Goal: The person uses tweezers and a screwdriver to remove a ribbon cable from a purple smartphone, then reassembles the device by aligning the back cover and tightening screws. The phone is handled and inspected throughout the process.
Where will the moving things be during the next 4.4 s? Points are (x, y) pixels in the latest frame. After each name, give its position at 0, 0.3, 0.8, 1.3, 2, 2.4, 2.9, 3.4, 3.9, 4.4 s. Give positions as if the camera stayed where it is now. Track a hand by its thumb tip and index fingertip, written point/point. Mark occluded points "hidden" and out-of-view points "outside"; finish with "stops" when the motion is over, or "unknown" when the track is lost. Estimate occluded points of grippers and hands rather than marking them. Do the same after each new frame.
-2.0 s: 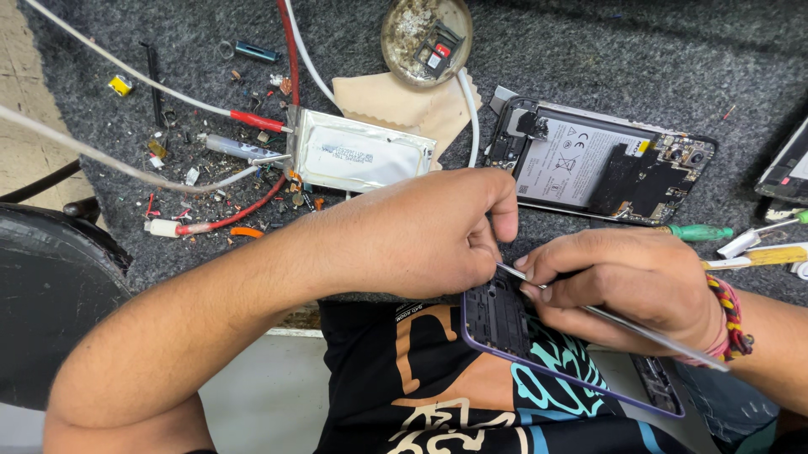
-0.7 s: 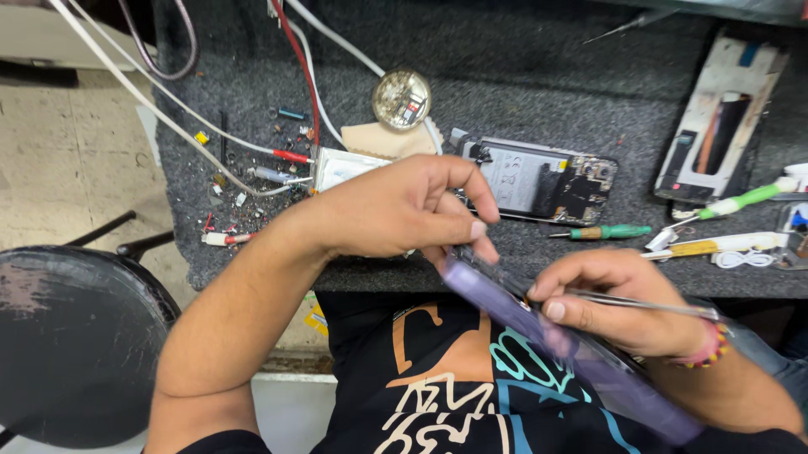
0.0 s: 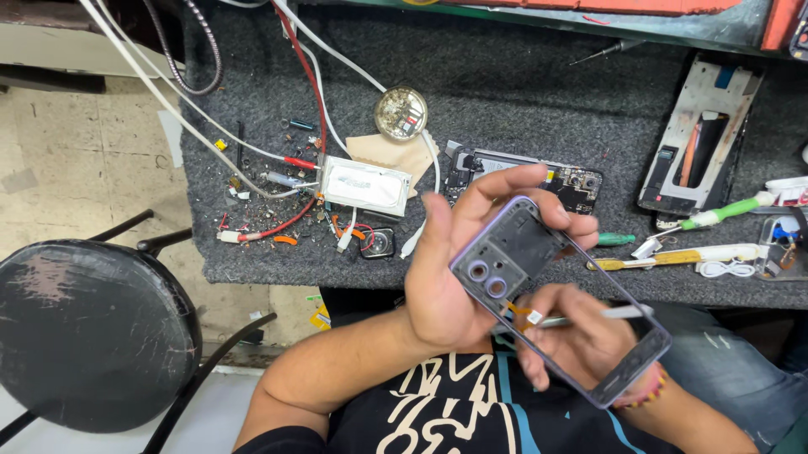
purple phone back frame: (555, 300) (537, 319) (498, 313) (683, 199) (674, 183) (674, 183) (693, 173) (605, 217) (572, 212) (540, 208)
smartphone body with exposed battery: (528, 180) (528, 180) (528, 180) (536, 183) (532, 204) (529, 202) (519, 204) (535, 189) (510, 174) (518, 163)
metal tweezers: (581, 318) (698, 311) (553, 327) (712, 282) (776, 240) (778, 231) (779, 219) stops
left hand: (419, 191)/(533, 193) (467, 187)/(550, 219) (437, 273)/(469, 251) (516, 203)/(529, 144) (500, 220)/(521, 174) (527, 205)/(522, 185) (505, 207)/(520, 176) (522, 220)/(524, 171) (489, 211)/(513, 163) (492, 222)/(517, 168)
right hand: (575, 291)/(543, 321) (796, 325)/(695, 323) (500, 365)/(507, 320) (636, 249)/(683, 233) (742, 212)/(767, 207) (698, 223)/(730, 198) (660, 231)/(732, 172) (587, 290)/(646, 211) (543, 278)/(605, 211) (517, 276)/(526, 224)

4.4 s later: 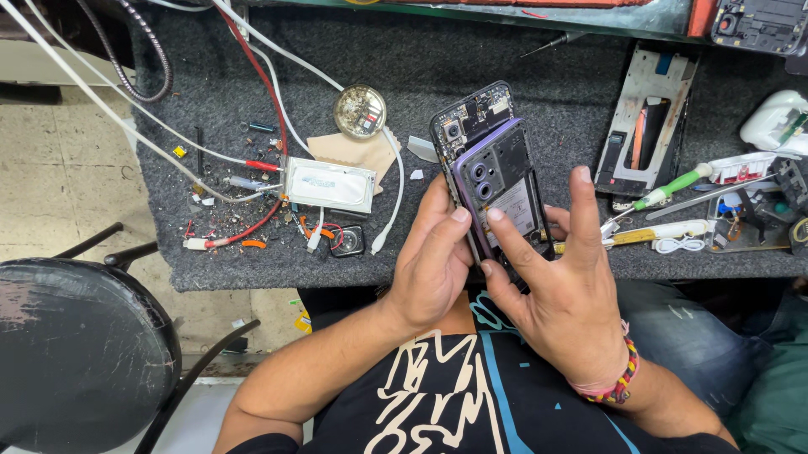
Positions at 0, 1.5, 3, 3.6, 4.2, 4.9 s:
purple phone back frame: (505, 199) (554, 158) (568, 24) outside outside outside
smartphone body with exposed battery: (482, 158) (482, 179) (537, 37) (561, 7) outside (577, 6)
left hand: (459, 214)/(480, 162) (403, 209)/(470, 147) outside outside (570, 47)/outside outside
right hand: (489, 267)/(492, 214) (512, 252)/(584, 191) (667, 100)/(712, 53) (620, 80)/(671, 23) (663, 43)/(693, 9) (748, 137)/(776, 114)

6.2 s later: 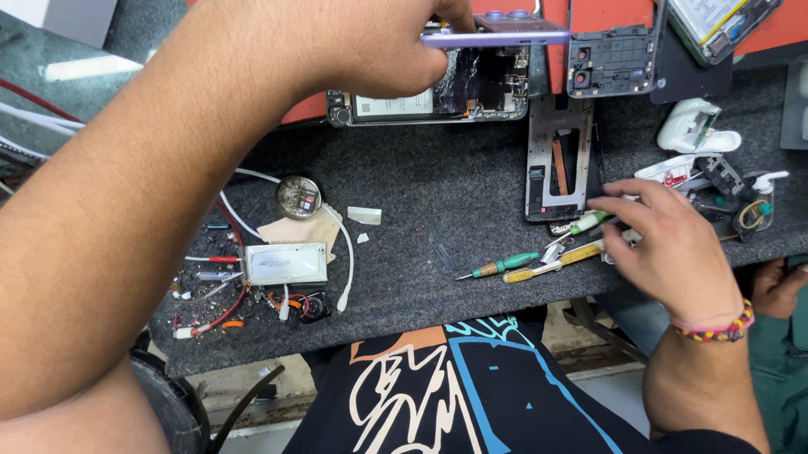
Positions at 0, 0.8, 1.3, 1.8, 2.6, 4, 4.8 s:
purple phone back frame: (473, 34) (481, 35) (480, 32) (483, 41) (475, 37) (501, 33) (499, 39)
silver screwdriver with pink cap: hidden hidden hidden (449, 189) (585, 163) (556, 98) (552, 103)
left hand: (425, 60)/(465, 21) (425, 55)/(462, 19) (425, 57)/(454, 17) (426, 63)/(462, 34) (415, 51)/(453, 32) (441, 67)/(438, 44) (450, 79)/(451, 44)
right hand: (607, 228)/(595, 203) (544, 196)/(550, 184) (484, 136)/(486, 128) (477, 192)/(454, 172) (602, 160)/(572, 125) (512, 76)/(528, 69) (514, 85)/(525, 74)

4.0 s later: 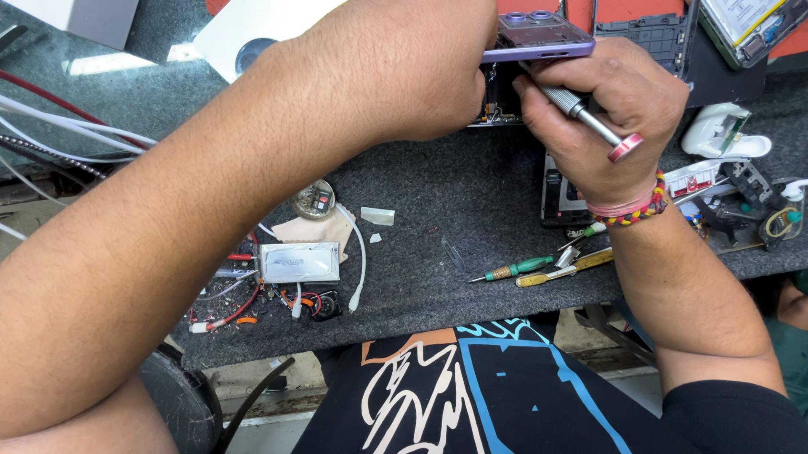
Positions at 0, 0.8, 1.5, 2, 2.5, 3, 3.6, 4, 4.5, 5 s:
purple phone back frame: (520, 40) (518, 47) (515, 45) (514, 46) (517, 49) (517, 50) (516, 51) stops
left hand: (456, 74)/(455, 51) (466, 87)/(468, 51) (445, 84)/(450, 51) (457, 80)/(463, 39) (468, 94)/(464, 50) (468, 101)/(462, 65) (475, 105)/(465, 72) (472, 111)/(469, 64) (447, 102)/(464, 68) (444, 103)/(460, 70)

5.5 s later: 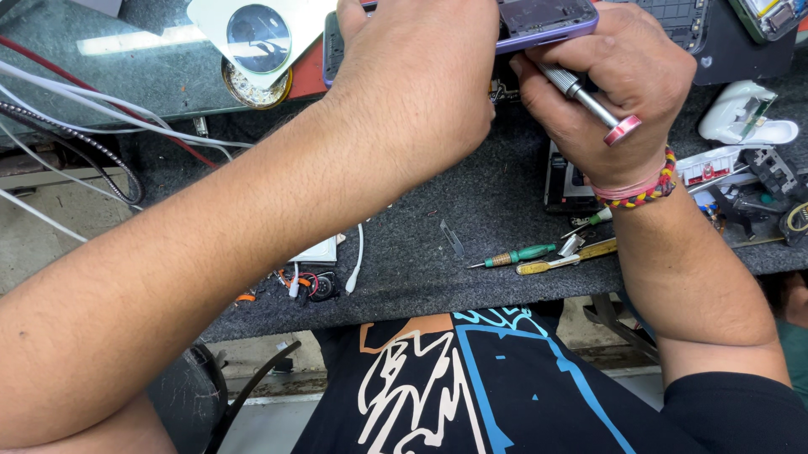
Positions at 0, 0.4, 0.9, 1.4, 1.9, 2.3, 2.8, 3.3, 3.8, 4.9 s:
purple phone back frame: (520, 25) (518, 25) (514, 23) (515, 24) (516, 25) (519, 25) (486, 64) (457, 99) (456, 287) (439, 366)
smartphone body with exposed battery: (502, 83) (502, 83) hidden hidden hidden hidden (474, 79) (447, 112) (446, 301) (431, 383)
silver screwdriver with pink cap: (571, 87) (566, 86) (563, 89) (550, 102) (550, 100) (562, 105) (577, 265) (471, 250) (373, 278) (373, 278)
left hand: (466, 91)/(482, 18) (484, 103)/(474, 37) (501, 95)/(468, 33) (500, 88)/(471, 29) (499, 91)/(466, 40) (503, 94)/(470, 36) (470, 130)/(461, 13) (434, 163)/(429, 7) (468, 356)/(406, 257) (405, 366)/(424, 326)
right hand: (533, 68)/(545, 56) (530, 67)/(538, 56) (529, 71)/(535, 54) (517, 87)/(529, 73) (518, 84)/(528, 74) (526, 77)/(535, 70) (518, 231)/(531, 227) (480, 245)/(504, 233) (511, 254)/(488, 226) (484, 322)/(467, 307)

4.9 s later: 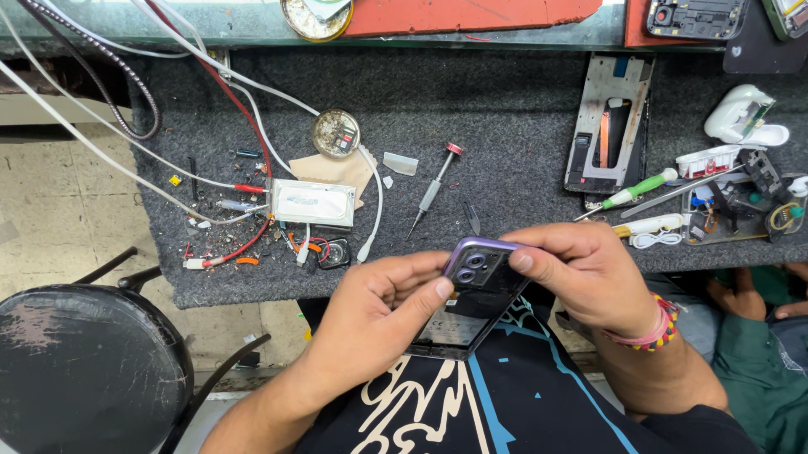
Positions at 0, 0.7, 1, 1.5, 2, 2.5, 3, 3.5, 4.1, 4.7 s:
purple phone back frame: (473, 296) (442, 224) (518, 277) (492, 306) (478, 306) (463, 280) (439, 239) (405, 270) (412, 275) (443, 257)
smartphone body with exposed battery: (467, 309) (445, 232) (521, 285) (487, 321) (473, 315) (461, 280) (438, 237) (401, 253) (410, 255) (443, 273)
left hand: (448, 286)/(464, 255) (353, 227)/(357, 204) (448, 325)/(471, 285) (461, 309)/(472, 270) (448, 296)/(463, 269) (423, 283)/(444, 253) (400, 256)/(409, 220) (363, 275)/(374, 192) (367, 279)/(384, 198) (420, 286)/(418, 238)
right hand: (519, 258)/(499, 247) (499, 267)/(484, 249) (555, 241)/(546, 227) (534, 302)/(533, 272) (525, 284)/(520, 264) (505, 276)/(484, 267) (499, 269)/(475, 261) (471, 303)/(465, 267) (475, 310)/(475, 275) (509, 290)/(509, 255)

